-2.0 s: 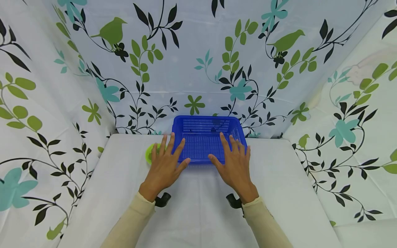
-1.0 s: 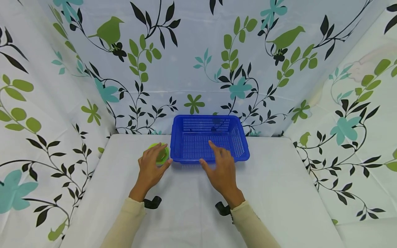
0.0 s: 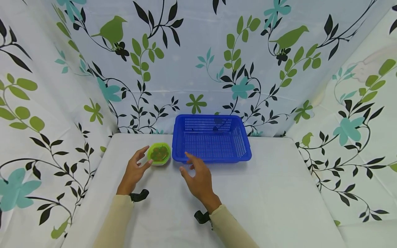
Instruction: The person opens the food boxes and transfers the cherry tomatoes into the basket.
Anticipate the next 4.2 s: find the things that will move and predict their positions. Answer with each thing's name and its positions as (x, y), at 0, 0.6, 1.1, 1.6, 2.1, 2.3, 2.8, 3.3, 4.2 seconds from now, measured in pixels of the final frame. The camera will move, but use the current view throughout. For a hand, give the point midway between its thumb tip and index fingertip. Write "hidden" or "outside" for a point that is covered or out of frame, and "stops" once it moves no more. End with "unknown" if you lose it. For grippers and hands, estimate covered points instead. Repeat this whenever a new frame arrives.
clear food box of cherry tomatoes: (160, 157) (160, 157) (160, 157) (159, 157) (158, 157) (158, 157) (158, 157) (156, 160) (158, 182)
green plastic lid: (159, 154) (159, 154) (159, 154) (158, 153) (157, 154) (157, 154) (157, 154) (155, 156) (158, 177)
left hand: (147, 153) (146, 153) (146, 154) (146, 153) (147, 153) (147, 153) (147, 153) (145, 157) (148, 176)
right hand: (180, 160) (167, 161) (162, 160) (161, 158) (162, 154) (163, 152) (165, 153) (163, 156) (166, 177)

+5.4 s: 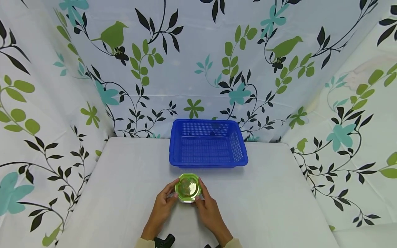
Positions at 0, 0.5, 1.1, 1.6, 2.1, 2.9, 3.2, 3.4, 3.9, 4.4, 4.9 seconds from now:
green plastic lid: (188, 187) (188, 188) (188, 188) (188, 188) (188, 188) (200, 184) (211, 186) (215, 187) (217, 193) stops
right hand: (195, 187) (194, 188) (199, 191) (193, 198) (192, 198) (203, 195) (214, 195) (219, 197) (221, 201) (221, 201) (208, 190)

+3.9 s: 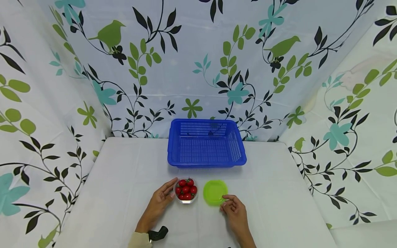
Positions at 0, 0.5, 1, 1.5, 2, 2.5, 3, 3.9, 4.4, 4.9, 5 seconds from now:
red cherry tomato with stem: (190, 183) (190, 183) (190, 183) (190, 183) (190, 183) (190, 183) (190, 183) (194, 165) (196, 155) (197, 148) (197, 148)
right hand: (219, 200) (220, 200) (207, 189) (190, 180) (186, 178) (187, 179) (188, 178) (194, 160) (196, 150) (196, 143) (196, 142)

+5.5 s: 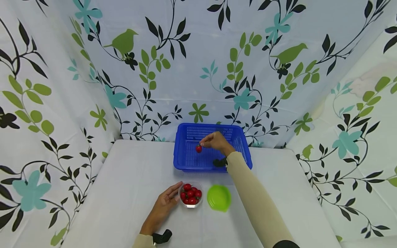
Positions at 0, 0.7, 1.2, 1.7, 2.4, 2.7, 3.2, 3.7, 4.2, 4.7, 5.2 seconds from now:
red cherry tomato with stem: (198, 149) (202, 152) (202, 155) (208, 150) stops
right hand: (198, 144) (200, 148) (201, 151) (203, 148) (198, 146) (197, 159) (196, 176) (190, 184) (186, 186) stops

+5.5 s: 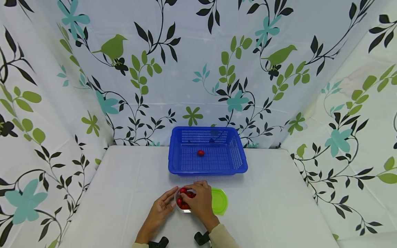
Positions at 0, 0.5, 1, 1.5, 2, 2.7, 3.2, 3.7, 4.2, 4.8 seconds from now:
red cherry tomato: (183, 190) (184, 188) (188, 180) (193, 169) (199, 159) (202, 150) (204, 147) (203, 148) (204, 152) (205, 154)
right hand: (180, 189) (181, 187) (185, 179) (190, 169) (196, 159) (199, 150) (201, 146) (201, 148) (202, 150) (204, 153)

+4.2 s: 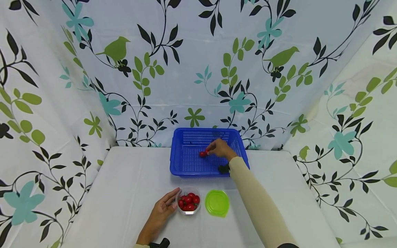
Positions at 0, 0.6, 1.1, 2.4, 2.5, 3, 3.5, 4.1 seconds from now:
right hand: (204, 152) (206, 154) (207, 155) (202, 139) (201, 140) (199, 150) (198, 166) (194, 183)

